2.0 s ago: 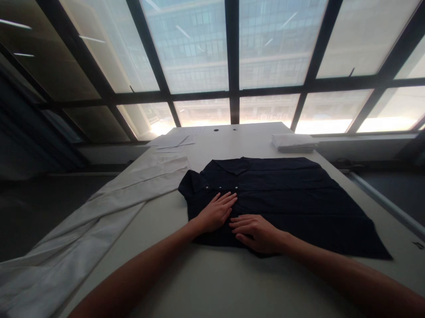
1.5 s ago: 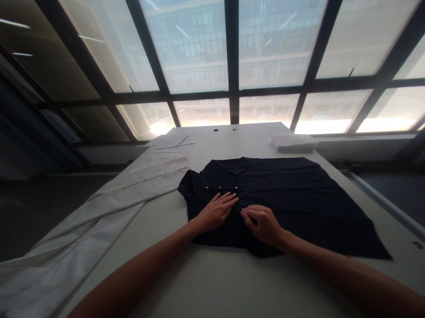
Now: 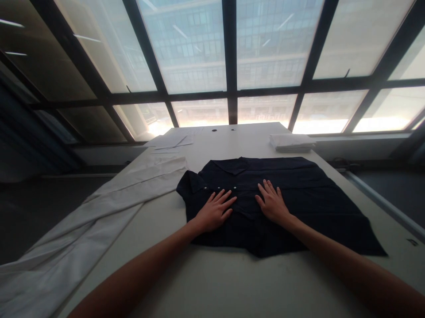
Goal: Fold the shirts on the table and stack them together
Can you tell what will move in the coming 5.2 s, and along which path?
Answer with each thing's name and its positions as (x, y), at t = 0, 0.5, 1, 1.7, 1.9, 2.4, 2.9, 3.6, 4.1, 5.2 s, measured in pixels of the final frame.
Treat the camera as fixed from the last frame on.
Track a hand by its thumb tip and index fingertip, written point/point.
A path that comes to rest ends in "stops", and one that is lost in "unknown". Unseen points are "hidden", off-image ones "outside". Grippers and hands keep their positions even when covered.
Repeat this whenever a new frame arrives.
left hand: (232, 211)/(238, 198) (229, 208)/(235, 197) (178, 173)/(181, 168) (202, 183)/(204, 176) (205, 187)/(207, 178) (208, 192)/(210, 183) (209, 186)/(210, 178) (212, 194)/(211, 181) stops
right hand: (256, 195)/(257, 184) (246, 210)/(241, 196) stops

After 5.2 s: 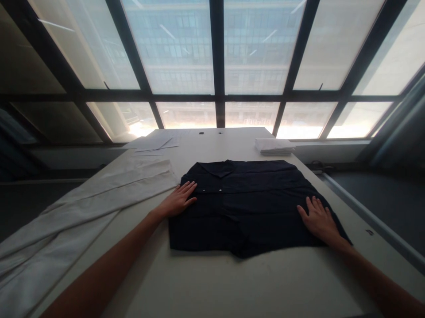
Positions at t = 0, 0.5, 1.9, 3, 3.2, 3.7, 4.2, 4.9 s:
dark navy shirt: (258, 203) (258, 203) (258, 203) (258, 204) (259, 203) (259, 201) (256, 189) (253, 187)
left hand: (196, 199)/(198, 185) (197, 198)/(197, 185) (197, 208)/(204, 192) (183, 243)/(203, 234) (181, 236)/(204, 231) (187, 223)/(200, 217) (193, 202)/(196, 204) (191, 197)/(194, 192)
right hand: (298, 206)/(306, 198) (290, 202)/(290, 191) (294, 208)/(294, 196) (336, 245)/(325, 230) (340, 246)/(325, 230) (345, 240)/(328, 228) (331, 201)/(329, 196) (313, 190)/(314, 186)

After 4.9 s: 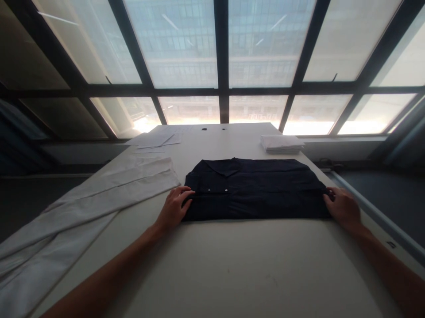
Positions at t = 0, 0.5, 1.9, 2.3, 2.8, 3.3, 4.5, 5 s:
dark navy shirt: (258, 190) (257, 190) (251, 197) stops
left hand: (192, 198)/(195, 193) (241, 203)/(248, 191) (252, 215)/(256, 200) (251, 217)/(255, 203) (252, 218)/(255, 201) (251, 219)/(254, 201) (221, 226)/(227, 203) (210, 199)/(212, 187)
right hand: (325, 193)/(325, 189) (250, 200)/(246, 186) (280, 190)/(278, 178) (245, 196)/(241, 186) stops

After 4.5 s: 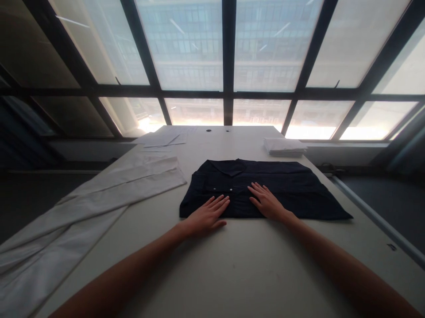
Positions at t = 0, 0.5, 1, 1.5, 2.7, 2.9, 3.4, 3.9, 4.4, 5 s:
left hand: (226, 223)/(232, 201) (215, 197)/(217, 186) (215, 200)/(219, 189) (213, 212)/(218, 199) (214, 211)/(218, 197) unknown
right hand: (250, 198)/(246, 187) (250, 198)/(247, 186) (260, 192)/(260, 181) (283, 198)/(284, 186) (297, 199)/(294, 188) (306, 196)/(308, 188) (314, 194)/(317, 188) (314, 186)/(314, 181) (294, 168)/(289, 164) (292, 168)/(290, 167)

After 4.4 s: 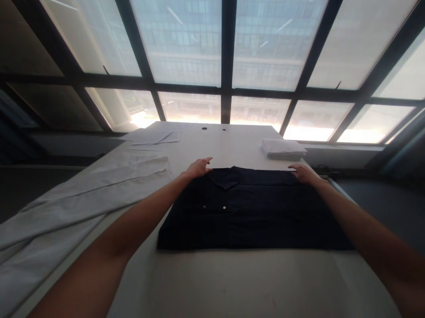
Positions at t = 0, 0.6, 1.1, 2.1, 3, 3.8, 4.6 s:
dark navy shirt: (256, 207) (255, 203) (261, 208) (255, 222) (252, 218) stops
left hand: (211, 170)/(212, 158) (210, 170)/(209, 169) (207, 168)/(209, 167) (212, 190)/(217, 186) (237, 195)/(238, 184) (244, 199)/(244, 186) (244, 200)/(245, 187)
right hand: (292, 172)/(287, 168) (291, 172)/(289, 171) (305, 170)/(300, 168) (311, 199)/(300, 191) (262, 189)/(266, 180) (293, 189)/(295, 179) (274, 195)/(272, 188)

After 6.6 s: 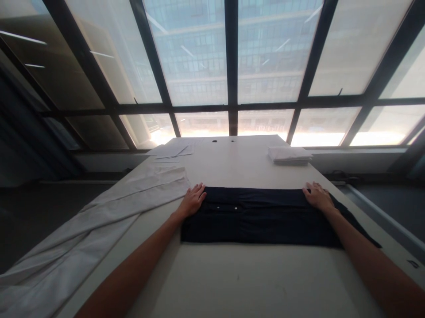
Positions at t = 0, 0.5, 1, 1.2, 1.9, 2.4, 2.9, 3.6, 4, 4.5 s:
dark navy shirt: (266, 216) (264, 215) (265, 216) (265, 215) (282, 214) stops
left hand: (205, 193)/(205, 186) (198, 197)/(195, 197) (204, 202)/(202, 202) (203, 200)/(204, 194) (235, 186)/(231, 179) (231, 192)/(236, 186) (240, 201)/(241, 191) (239, 244)/(246, 215) (253, 207)/(254, 195) (254, 210)/(254, 199)
right hand: (304, 188)/(307, 183) (304, 188)/(307, 184) (305, 188)/(307, 184) (304, 188)/(306, 184) (256, 194)/(247, 195) (246, 213)/(245, 198) (248, 211)/(247, 203) (252, 209)/(249, 205) (257, 206)/(250, 204) (270, 200)/(272, 190)

